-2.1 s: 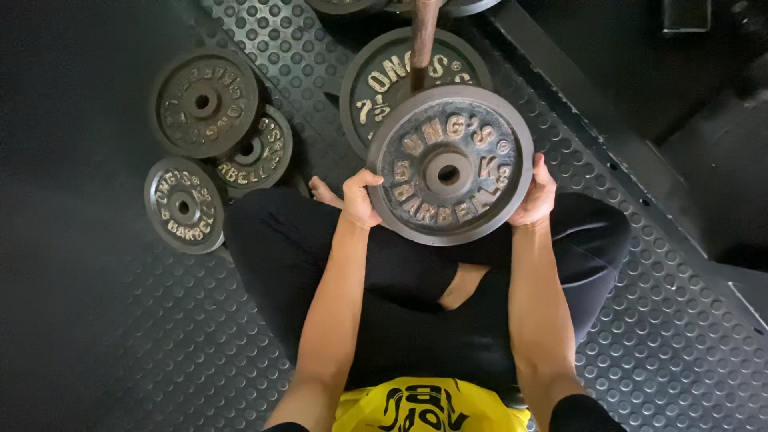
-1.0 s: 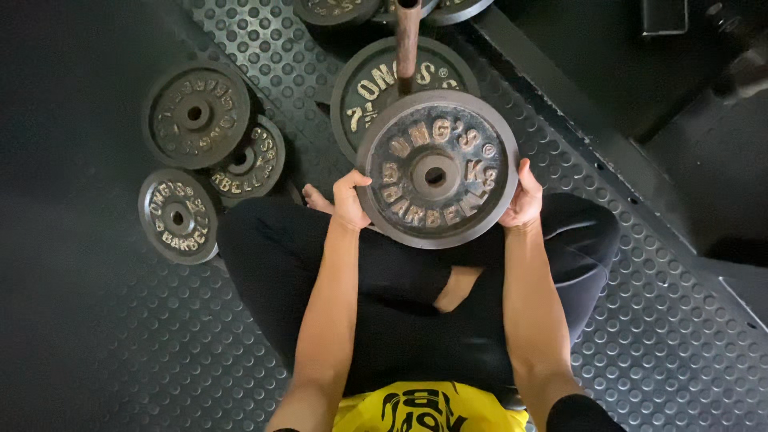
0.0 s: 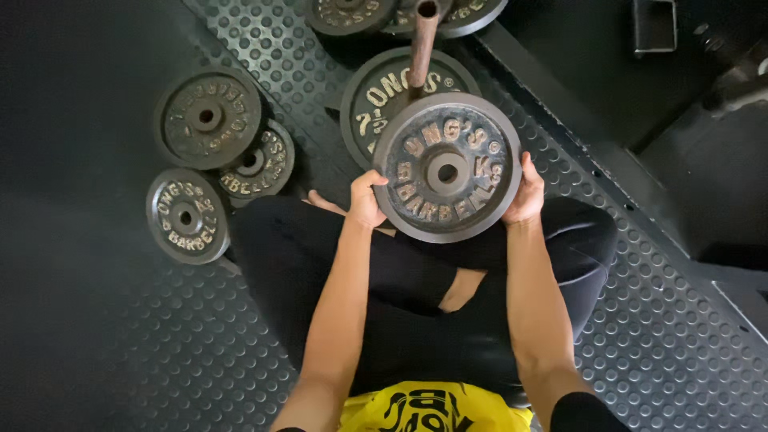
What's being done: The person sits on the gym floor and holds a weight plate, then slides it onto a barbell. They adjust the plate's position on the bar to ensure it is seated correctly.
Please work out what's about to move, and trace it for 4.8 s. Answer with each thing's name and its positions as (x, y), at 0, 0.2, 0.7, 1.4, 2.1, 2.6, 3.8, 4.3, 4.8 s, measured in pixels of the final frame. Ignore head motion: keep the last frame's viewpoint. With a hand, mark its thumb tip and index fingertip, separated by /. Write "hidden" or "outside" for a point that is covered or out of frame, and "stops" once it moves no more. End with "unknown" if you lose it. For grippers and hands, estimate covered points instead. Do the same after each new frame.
gray 5 kg weight plate: (446, 168) (444, 177) (422, 215) (426, 248) (453, 199) (448, 189) (437, 190) (439, 186) (466, 171)
left hand: (390, 182)/(398, 170) (385, 180)/(397, 170) (353, 218)/(373, 202) (335, 273)/(367, 219) (387, 219)/(384, 186) (374, 196)/(378, 182) (356, 181)/(380, 173) (334, 172)/(368, 160) (369, 135)/(412, 141)
right hand: (528, 152)/(499, 144) (528, 169)/(500, 162) (515, 217)/(486, 198) (547, 257)/(507, 211) (520, 182)/(507, 177) (544, 172)/(509, 172) (519, 172)/(489, 167) (525, 169)/(483, 164) (553, 164)/(508, 149)

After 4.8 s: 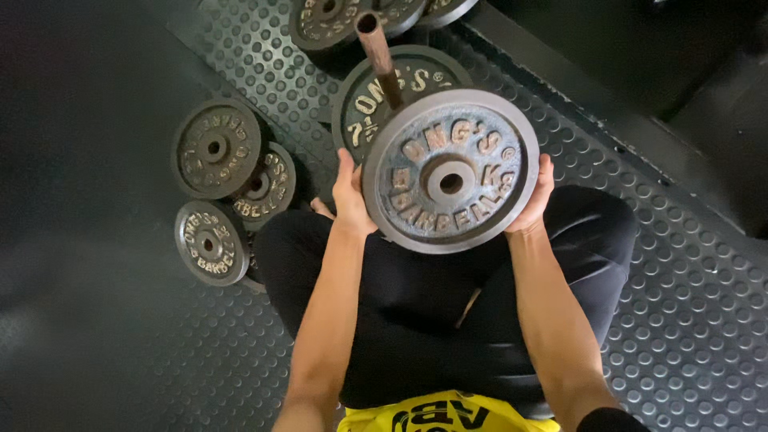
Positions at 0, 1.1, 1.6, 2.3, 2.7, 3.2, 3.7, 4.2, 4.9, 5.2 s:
gray 5 kg weight plate: (450, 174) (430, 173) (429, 175) (454, 179) (456, 180) (447, 176) (432, 176) (451, 183) (451, 182) (444, 179)
left hand: (341, 153)/(390, 150) (331, 183)/(368, 154) (326, 181)/(368, 152) (362, 148)/(398, 144) (367, 154)/(387, 150) (329, 182)/(382, 162) (357, 180)/(371, 154) (377, 161)/(391, 146) (358, 161)/(391, 154) (338, 176)/(379, 162)
right hand: (545, 154)/(496, 142) (503, 132)/(475, 144) (502, 138)/(476, 148) (549, 177)/(514, 163) (545, 180)/(510, 166) (535, 147)/(502, 145) (506, 151)/(485, 148) (523, 198)/(515, 157) (521, 193)/(515, 153) (515, 170)/(497, 161)

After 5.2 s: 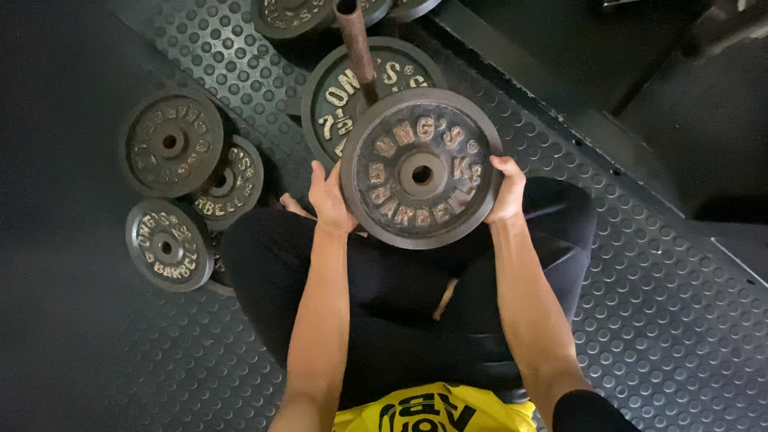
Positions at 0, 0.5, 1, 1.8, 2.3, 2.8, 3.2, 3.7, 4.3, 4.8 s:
left hand: (313, 167)/(355, 152) (292, 170)/(345, 142) (290, 176)/(343, 147) (307, 161)/(360, 145) (315, 158)/(363, 140) (317, 165)/(362, 143) (298, 175)/(351, 146) (281, 176)/(339, 140) (282, 176)/(344, 142) (306, 165)/(353, 145)
right hand: (491, 158)/(472, 151) (470, 151)/(453, 155) (470, 154)/(454, 158) (500, 168)/(485, 139) (511, 182)/(494, 148) (508, 176)/(490, 148) (506, 157)/(482, 145) (483, 160)/(459, 146) (485, 157)/(461, 148) (511, 164)/(490, 142)

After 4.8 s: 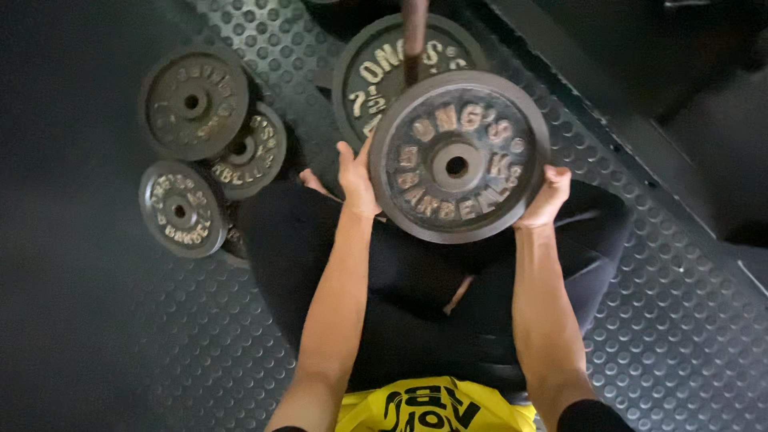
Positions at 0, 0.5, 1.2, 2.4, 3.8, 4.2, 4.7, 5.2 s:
left hand: (337, 141)/(387, 124) (314, 164)/(383, 127) (324, 149)/(379, 128) (360, 129)/(412, 139) (354, 136)/(372, 121) (368, 135)/(375, 128) (345, 140)/(392, 124) (335, 149)/(389, 135)
right hand: (553, 163)/(532, 137) (539, 146)/(509, 143) (543, 151)/(517, 136) (613, 195)/(530, 150) (590, 182)/(502, 167) (607, 210)/(510, 201) (597, 166)/(507, 140) (558, 131)/(490, 134)

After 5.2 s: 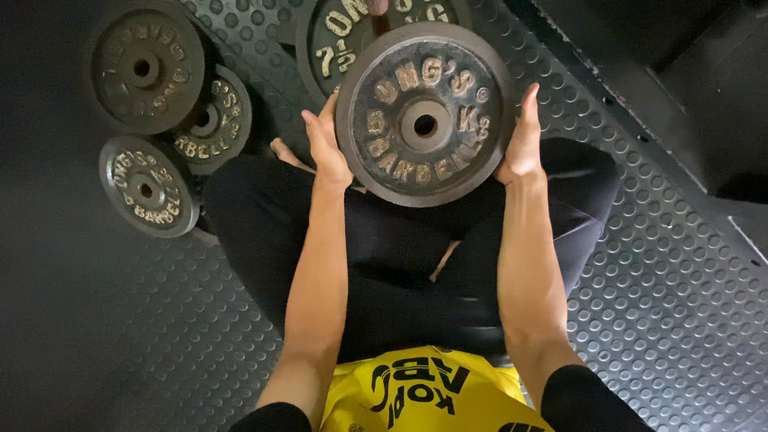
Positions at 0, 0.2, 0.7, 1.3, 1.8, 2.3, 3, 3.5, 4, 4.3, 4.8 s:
gray 5 kg weight plate: (425, 116) (425, 117) (434, 118) (435, 128) (417, 136) (446, 120) (437, 113) (430, 123) (428, 127) (428, 121) (429, 114)
left hand: (294, 115)/(355, 96) (300, 108)/(354, 87) (295, 104)/(356, 83) (265, 125)/(365, 109) (238, 148)/(351, 107) (265, 127)/(364, 89) (276, 126)/(349, 88) (320, 102)/(372, 94) (319, 105)/(381, 101) (322, 105)/(375, 100) (297, 116)/(351, 109)
right hand: (543, 82)/(469, 89) (560, 96)/(477, 97) (583, 129)/(493, 92) (571, 98)/(479, 89) (538, 84)/(466, 81) (604, 137)/(505, 84) (533, 98)/(496, 84) (531, 110)/(497, 100) (518, 99)/(492, 90) (510, 100)/(486, 96) (549, 86)/(499, 83)

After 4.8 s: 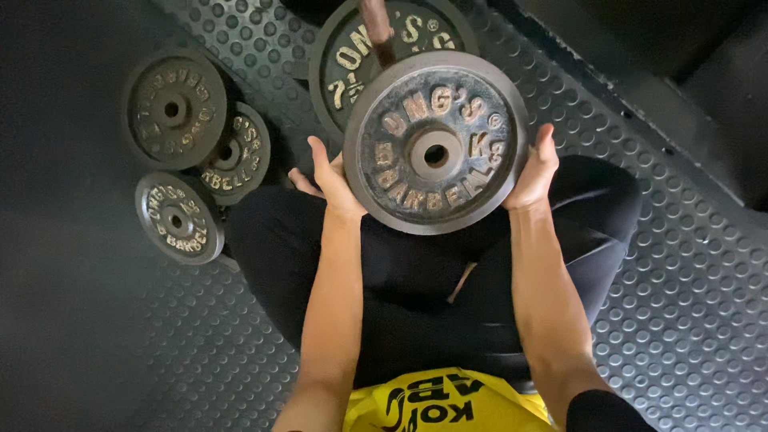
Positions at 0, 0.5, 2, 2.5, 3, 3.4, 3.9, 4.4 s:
left hand: (309, 151)/(361, 142) (351, 156)/(349, 137) (353, 128)/(366, 144) (350, 127)/(368, 138) (356, 130)/(350, 134) (352, 128)/(370, 142) (337, 136)/(367, 133) (322, 148)/(365, 141)
right hand: (555, 114)/(504, 112) (546, 125)/(489, 122) (533, 105)/(503, 118) (530, 106)/(496, 116) (533, 110)/(500, 119) (548, 121)/(514, 126) (530, 109)/(496, 121) (522, 105)/(490, 123)

